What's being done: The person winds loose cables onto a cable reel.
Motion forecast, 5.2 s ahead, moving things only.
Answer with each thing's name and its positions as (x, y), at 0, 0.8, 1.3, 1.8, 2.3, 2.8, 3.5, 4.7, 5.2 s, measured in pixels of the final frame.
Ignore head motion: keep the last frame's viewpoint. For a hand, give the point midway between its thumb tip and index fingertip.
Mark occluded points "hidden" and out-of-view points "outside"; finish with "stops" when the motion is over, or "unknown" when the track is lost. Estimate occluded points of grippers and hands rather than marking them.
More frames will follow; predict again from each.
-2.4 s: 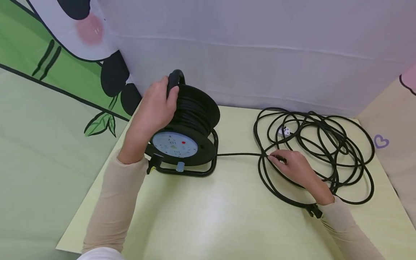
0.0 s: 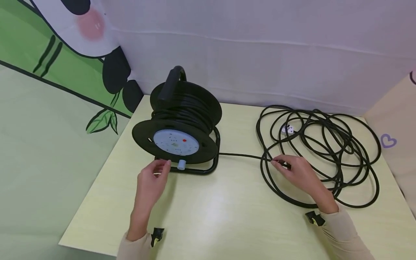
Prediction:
left hand: (165, 163) (180, 169) (175, 166) (169, 165) (160, 161) (143, 150) (137, 140) (161, 132) (175, 136)
right hand: (266, 162) (265, 165) (273, 166) (273, 170) (278, 169) (284, 168) (287, 169) (278, 177) (273, 175)

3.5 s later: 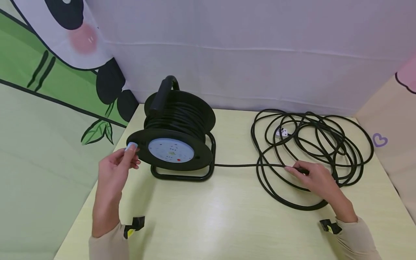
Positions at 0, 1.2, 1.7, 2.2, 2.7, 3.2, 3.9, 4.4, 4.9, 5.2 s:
left hand: (132, 148) (155, 139) (170, 143) (190, 148) (206, 161) (205, 173) (190, 174) (170, 174) (148, 166) (141, 161)
right hand: (282, 171) (274, 179) (269, 178) (266, 172) (267, 170) (266, 169) (276, 166) (288, 166) (291, 167) (292, 166)

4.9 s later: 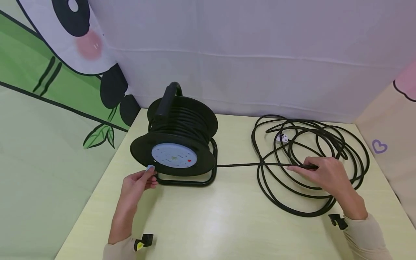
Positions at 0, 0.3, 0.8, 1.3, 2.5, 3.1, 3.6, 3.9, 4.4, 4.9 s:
left hand: (149, 169) (142, 164) (139, 158) (138, 151) (161, 144) (178, 148) (193, 154) (200, 157) (212, 168) (210, 174)
right hand: (291, 172) (292, 170) (300, 168) (310, 167) (281, 174) (270, 176) (263, 174) (267, 167) (277, 153) (294, 148)

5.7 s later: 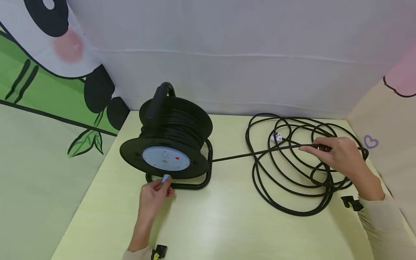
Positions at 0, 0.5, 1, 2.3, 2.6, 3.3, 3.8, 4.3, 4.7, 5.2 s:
left hand: (167, 181) (145, 172) (128, 159) (144, 146) (152, 146) (174, 155) (198, 167) (200, 180) (184, 183) (159, 179)
right hand: (306, 153) (307, 152) (312, 154) (293, 161) (286, 162) (270, 163) (267, 165) (278, 161) (306, 150) (317, 154)

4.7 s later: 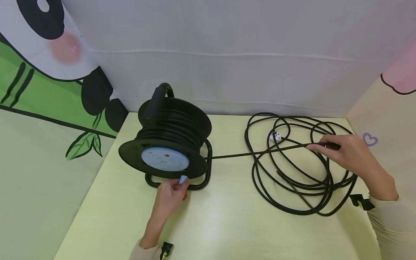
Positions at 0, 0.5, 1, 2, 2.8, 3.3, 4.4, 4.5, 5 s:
left hand: (183, 184) (158, 180) (141, 174) (126, 156) (148, 150) (167, 156) (201, 177) (199, 180) (178, 184)
right hand: (305, 150) (316, 153) (311, 156) (302, 162) (287, 165) (279, 165) (266, 156) (265, 157) (281, 159)

